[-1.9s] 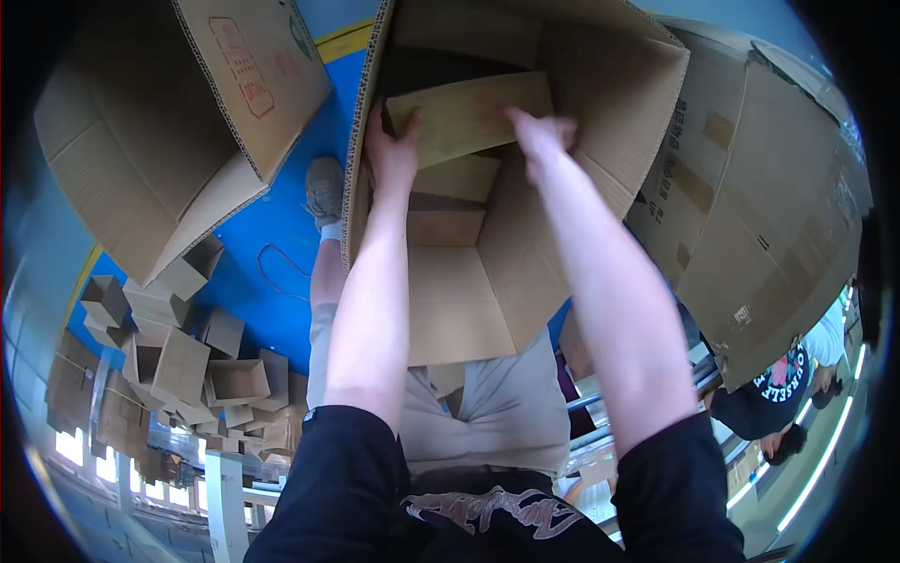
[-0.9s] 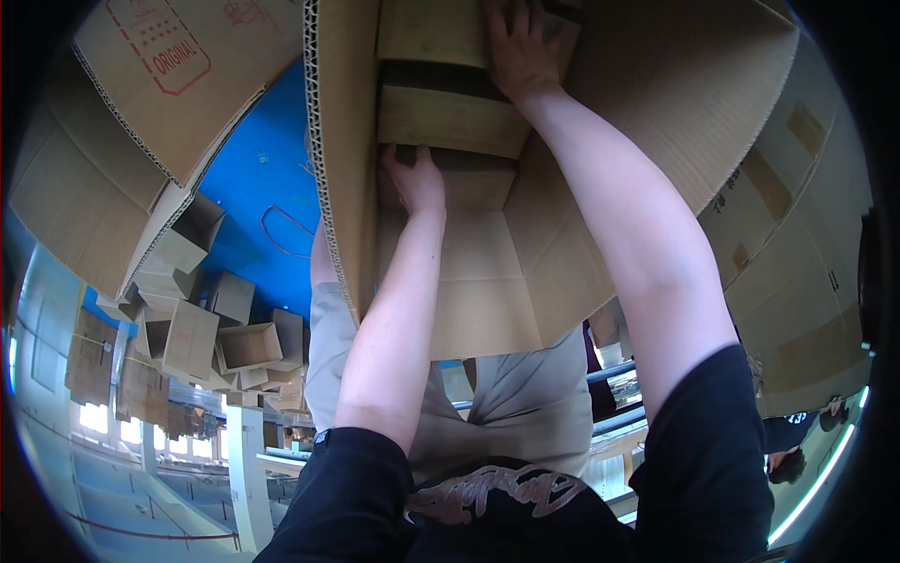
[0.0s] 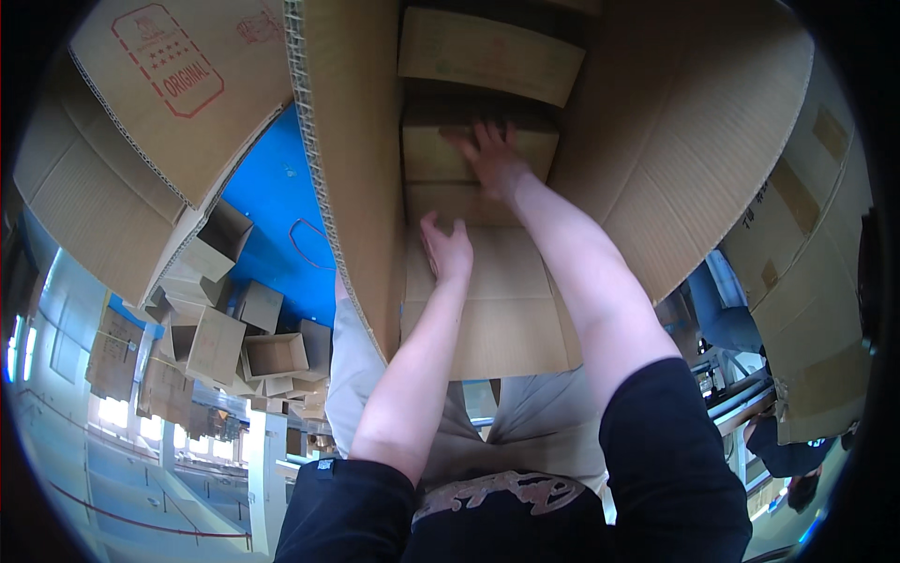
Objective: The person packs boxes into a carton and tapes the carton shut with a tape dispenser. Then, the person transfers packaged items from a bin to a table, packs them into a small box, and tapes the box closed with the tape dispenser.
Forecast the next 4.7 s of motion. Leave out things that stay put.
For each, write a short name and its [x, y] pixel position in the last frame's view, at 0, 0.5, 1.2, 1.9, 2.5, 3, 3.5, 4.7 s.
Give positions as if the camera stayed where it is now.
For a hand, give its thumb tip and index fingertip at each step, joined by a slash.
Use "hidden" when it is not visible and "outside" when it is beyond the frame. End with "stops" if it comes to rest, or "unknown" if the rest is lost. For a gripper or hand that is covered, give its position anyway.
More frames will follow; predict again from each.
small brown cardboard box: [489, 56] [485, 55] [488, 64] [475, 106] stops
small brown cardboard box: [519, 5] [519, 5] [519, 5] [519, 5] outside [488, 36] stops
left hand: [459, 222]/[432, 216] [494, 204]/[471, 176] [478, 179]/[513, 139] [488, 143]/[466, 86] [488, 149]/[473, 89] [483, 156]/[468, 101] [507, 367]/[493, 339] [631, 454]/[628, 445]
right hand: [484, 180]/[449, 136] [504, 78]/[487, 27] [507, 83]/[490, 24] [505, 119]/[479, 63] [508, 21]/outside [486, 75]/[466, 11] [490, 249]/[488, 219] [501, 459]/[505, 466]

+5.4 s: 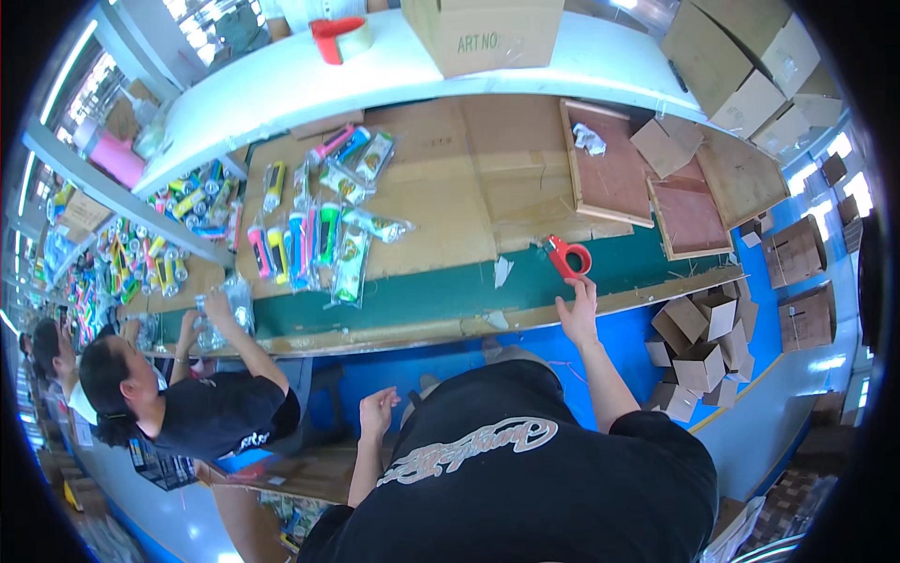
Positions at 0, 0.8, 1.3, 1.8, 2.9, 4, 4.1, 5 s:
empty open carton: [573, 528] [573, 528] [573, 528] [573, 528] [573, 528] [575, 522] [574, 510] [585, 498]
red tape dispenser: [567, 258] [567, 258] [567, 258] [567, 258] [567, 258] [567, 258] [567, 258] [596, 252]
left hand: [395, 393]/[397, 388] [388, 386]/[389, 380] [432, 416]/[428, 412] [568, 469]/[567, 469] [670, 407]/[681, 424] [597, 470]/[593, 470] [598, 449]/[595, 448] [633, 490]/[629, 490]
right hand: [564, 299]/[573, 278] [567, 332]/[576, 316] [548, 323]/[541, 307] [495, 324]/[486, 328] [539, 389]/[530, 390] [672, 349]/[666, 344] [670, 351]/[663, 346] [604, 270]/[602, 253]

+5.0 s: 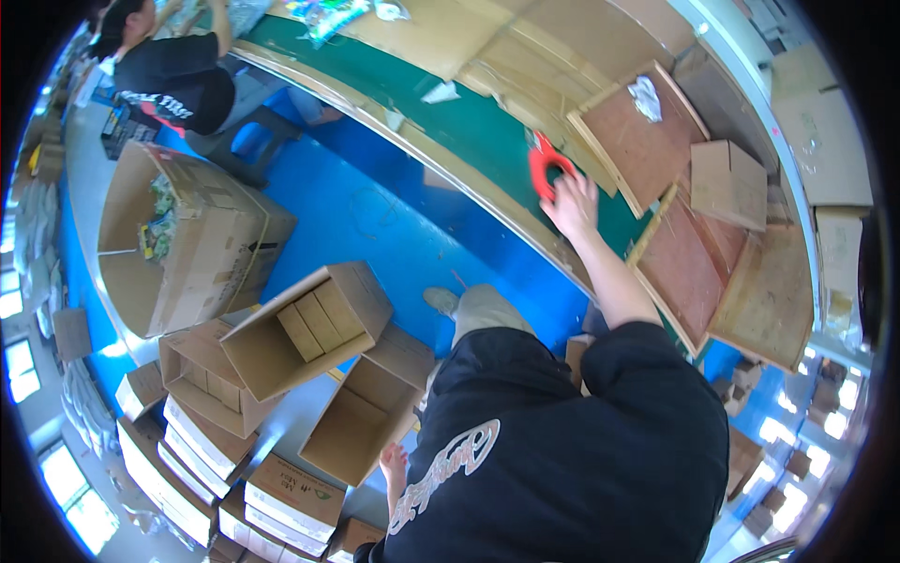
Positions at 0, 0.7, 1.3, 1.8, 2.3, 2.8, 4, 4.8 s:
partly filled open carton: [307, 329] [307, 329] [307, 329] [307, 329] [308, 324] [333, 318] [329, 331] [329, 331]
empty open carton: [366, 411] [366, 411] [377, 412] [395, 374] [398, 390] stops
red tape dispenser: [548, 166] [564, 222] [564, 222] [564, 222] [564, 222] [564, 222] [455, 369] [289, 447]
left hand: [398, 445]/[396, 441] [465, 470]/[465, 468] [443, 542]/[445, 539] [449, 538]/[452, 535] [470, 543]/[471, 541] [480, 530]/[482, 527] [442, 521]/[444, 519] [271, 479]/[265, 474]
right hand: [548, 199]/[560, 183] [431, 337]/[425, 324] [420, 367]/[430, 345] [464, 326]/[464, 317] [384, 334]/[378, 326] [410, 333]/[410, 319] [446, 357]/[448, 340] [301, 438]/[300, 426]

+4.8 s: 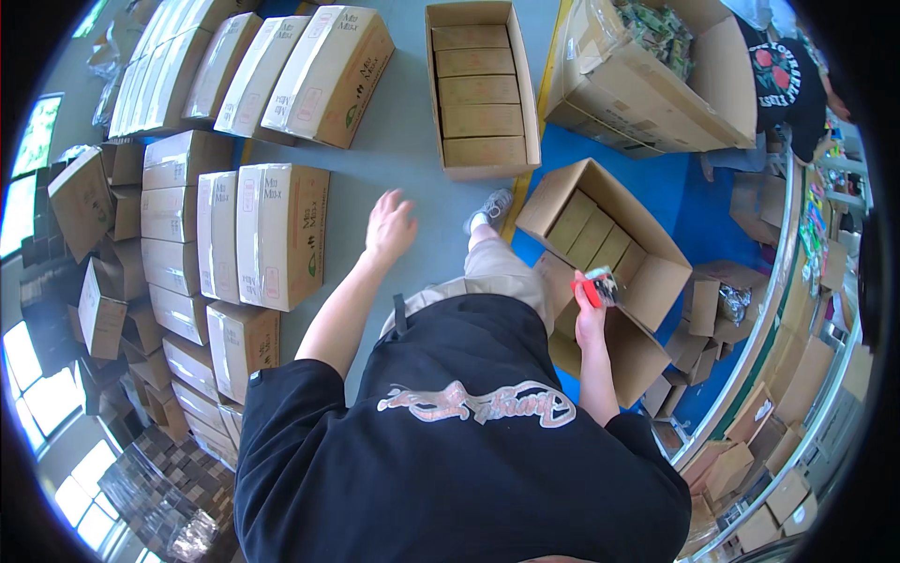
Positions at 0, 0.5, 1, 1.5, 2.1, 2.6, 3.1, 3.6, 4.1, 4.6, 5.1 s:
full carton printed M03: [480, 90] [480, 90] [480, 90] [480, 90] [471, 93] [476, 104] [471, 106] [477, 107] [474, 103] [473, 111] [472, 112]
red tape dispenser: [596, 289] [584, 209] [555, 143] [552, 58] [543, 134] [518, 144] [505, 141] [533, 140] [512, 146] [519, 141] [505, 122]
left hand: [413, 222]/[412, 206] [492, 138]/[486, 114] [479, 132]/[474, 115] [443, 39]/[427, 20] [469, 83]/[462, 60] [468, 89]/[464, 63] [467, 91]/[464, 64] [466, 87]/[466, 61] [462, 86]/[465, 57] stops
right hand: [581, 285]/[582, 273] [570, 253]/[574, 241] [540, 185]/[547, 179] [550, 91]/[550, 91] [540, 171]/[535, 170] [494, 180]/[497, 178] [487, 169]/[486, 178] [515, 178]/[529, 175] [507, 185]/[508, 182] [519, 182]/[519, 172] [507, 159]/[506, 152]

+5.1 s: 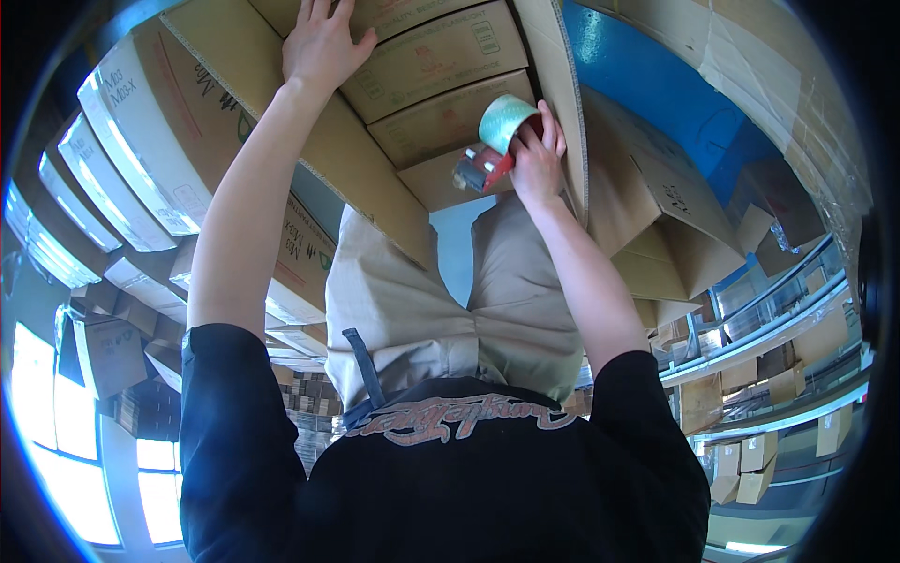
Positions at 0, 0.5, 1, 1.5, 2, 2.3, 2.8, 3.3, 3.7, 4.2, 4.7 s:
full carton printed M03: [422, 91] [436, 72] [442, 65] [436, 56] [449, 54] [445, 48] [426, 40] [405, 33] [411, 29] [406, 23] outside
red tape dispenser: [499, 141] [507, 180] [526, 155] [515, 152] [509, 159] [513, 197] [602, 58] [529, 52] [528, 42] outside [461, 24]
left hand: [368, 33]/outside [394, 39]/outside [388, 21]/outside [270, 104]/[347, 25] [349, 45]/[386, 16] [403, 8]/outside outside outside outside outside outside
right hand: [514, 152]/[508, 140] [511, 203]/[513, 189] [511, 171]/[526, 156] [506, 167]/[522, 157] [499, 175]/[517, 161] [509, 222]/[526, 183] [581, 69]/[615, 63] [495, 74]/[531, 70] [500, 70]/[532, 58] [470, 12]/[478, 11] [451, 41]/[458, 33]

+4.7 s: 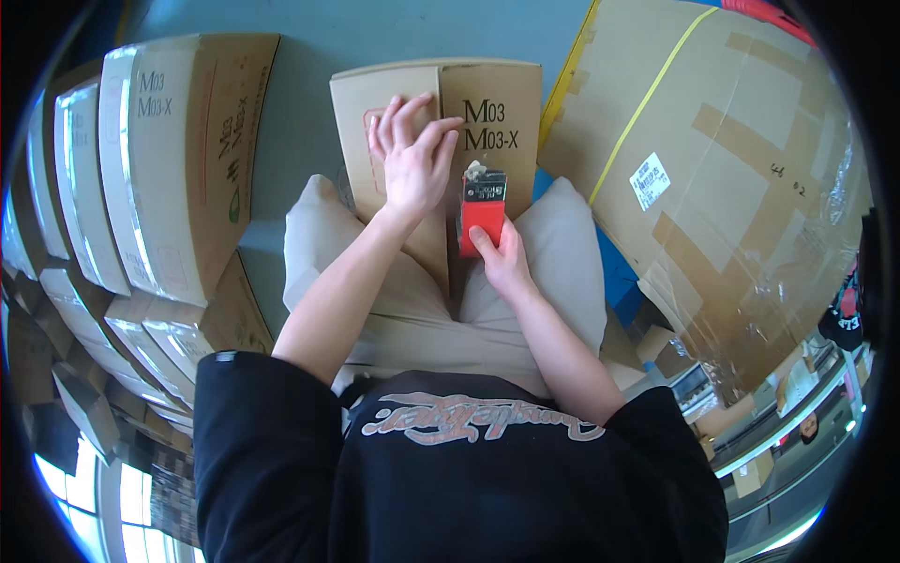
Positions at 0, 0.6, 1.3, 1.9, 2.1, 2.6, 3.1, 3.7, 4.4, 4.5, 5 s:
full carton printed M03: [439, 162] [441, 148] [441, 148] [441, 148] [441, 148] [441, 148] [441, 148] [441, 148] [445, 274] [446, 273] [452, 297]
red tape dispenser: [482, 211] [473, 209] [456, 157] [456, 212] [452, 205] [450, 198] [449, 205] [453, 309] [454, 352] [451, 359] [447, 364]
left hand: [456, 134]/[458, 116] [480, 158]/[465, 162] [432, 97]/[446, 93] [469, 26]/[446, 20] [456, 29]/[434, 26] [438, 46]/[419, 48] [488, 68]/[462, 59] [495, 202]/[505, 169] [486, 204]/[498, 160] [481, 200]/[498, 160] [480, 302]/[490, 269]
right hand: [474, 227]/[474, 213] [465, 232]/[483, 196] [452, 177]/[451, 158] [452, 231]/[446, 219] [451, 218]/[445, 215] [449, 208]/[445, 209] [448, 220]/[440, 220] [463, 307]/[451, 314] [461, 354]/[454, 354] [459, 360]/[451, 361] [453, 366]/[452, 353]

